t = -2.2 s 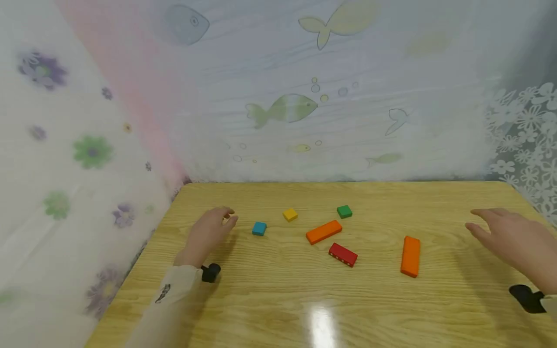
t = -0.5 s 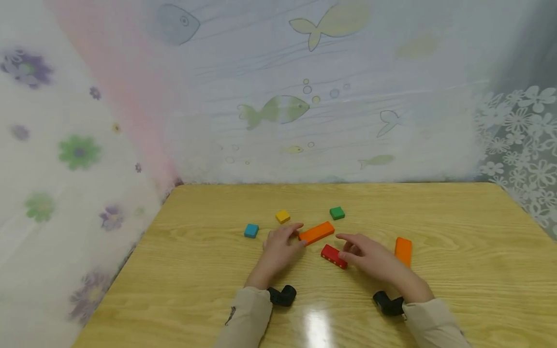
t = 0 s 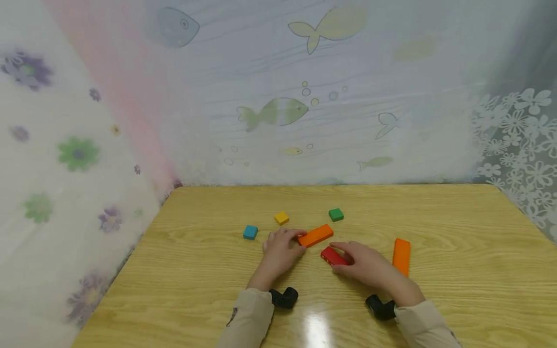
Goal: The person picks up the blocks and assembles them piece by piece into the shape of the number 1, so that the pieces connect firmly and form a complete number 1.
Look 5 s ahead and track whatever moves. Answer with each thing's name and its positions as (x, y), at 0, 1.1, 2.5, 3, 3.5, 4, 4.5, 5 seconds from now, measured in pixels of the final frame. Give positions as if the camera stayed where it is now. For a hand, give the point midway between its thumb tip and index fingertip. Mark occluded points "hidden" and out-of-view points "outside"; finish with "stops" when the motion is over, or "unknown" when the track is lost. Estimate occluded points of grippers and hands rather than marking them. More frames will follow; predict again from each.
long orange block: (315, 236) (316, 246) (316, 264) (318, 269) (318, 271) (318, 274) stops
red block: (333, 257) (344, 255) (337, 248) (334, 245) (324, 249) (322, 253) (318, 255) (317, 256)
left hand: (305, 240) (304, 245) (302, 261) (304, 263) (302, 266) (301, 268) stops
right hand: (328, 255) (337, 250) (329, 243) (327, 240) (316, 247) (318, 248) (314, 250) (314, 252)

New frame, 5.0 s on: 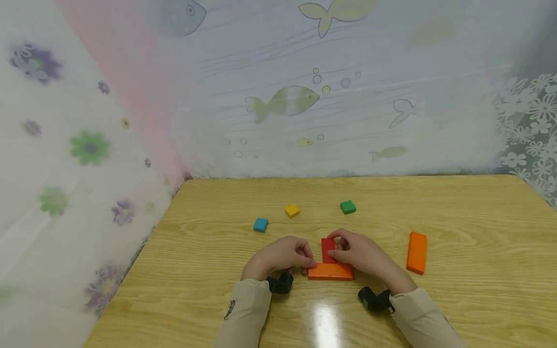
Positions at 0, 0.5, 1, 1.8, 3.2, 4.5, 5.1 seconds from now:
right hand: (325, 246) (326, 245) (330, 240) (355, 226) (408, 218) (428, 229) (412, 228)

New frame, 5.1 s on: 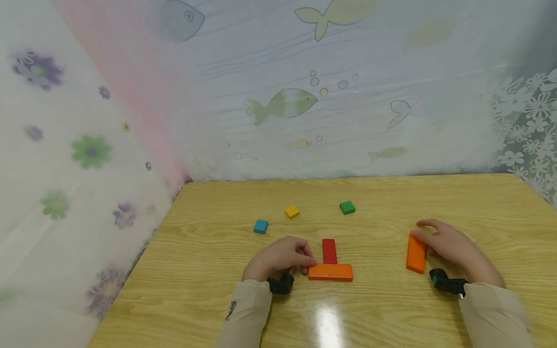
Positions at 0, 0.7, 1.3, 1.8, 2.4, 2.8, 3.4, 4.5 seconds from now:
long orange block: (416, 251) (410, 252) (403, 247) (387, 244) (368, 241) (356, 234) (350, 227) (342, 221)
right hand: (411, 227) (395, 233) (393, 232) (378, 229) (363, 226) (354, 221) (349, 213) (342, 208)

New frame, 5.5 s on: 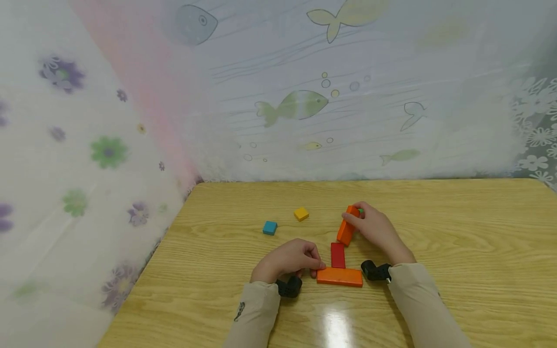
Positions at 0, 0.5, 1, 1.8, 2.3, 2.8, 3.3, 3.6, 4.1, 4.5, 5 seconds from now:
long orange block: (347, 226) (346, 225) (346, 225) (341, 223) (338, 225) (336, 227) stops
right hand: (345, 210) (342, 210) (341, 209) (341, 210) (337, 214) (335, 219) stops

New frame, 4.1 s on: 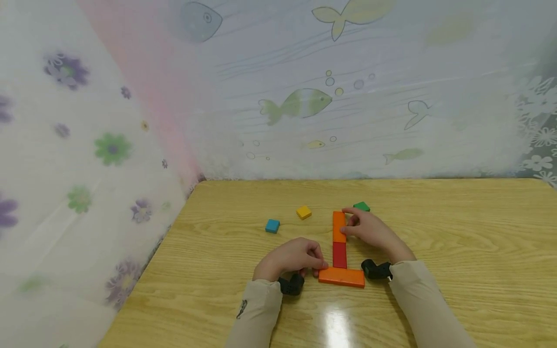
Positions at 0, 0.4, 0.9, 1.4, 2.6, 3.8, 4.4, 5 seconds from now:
small green block: (362, 207) (362, 207) (362, 207) (362, 207) (362, 207) (360, 207) (355, 209) (344, 206)
right hand: (339, 219) (338, 221) (338, 222) (338, 222) (349, 212) (357, 206) (354, 207) (344, 204)

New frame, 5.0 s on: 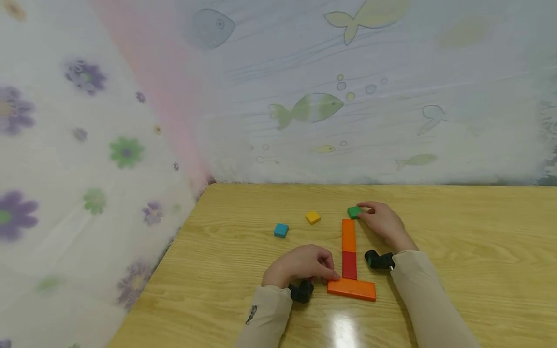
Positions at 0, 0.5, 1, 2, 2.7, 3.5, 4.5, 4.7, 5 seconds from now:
small yellow block: (312, 217) (312, 217) (312, 217) (312, 217) (312, 217) (313, 215) (320, 219) (321, 219) (325, 217)
left hand: (332, 276) (332, 275) (332, 274) (327, 246) (313, 222) (307, 212) (315, 216) stops

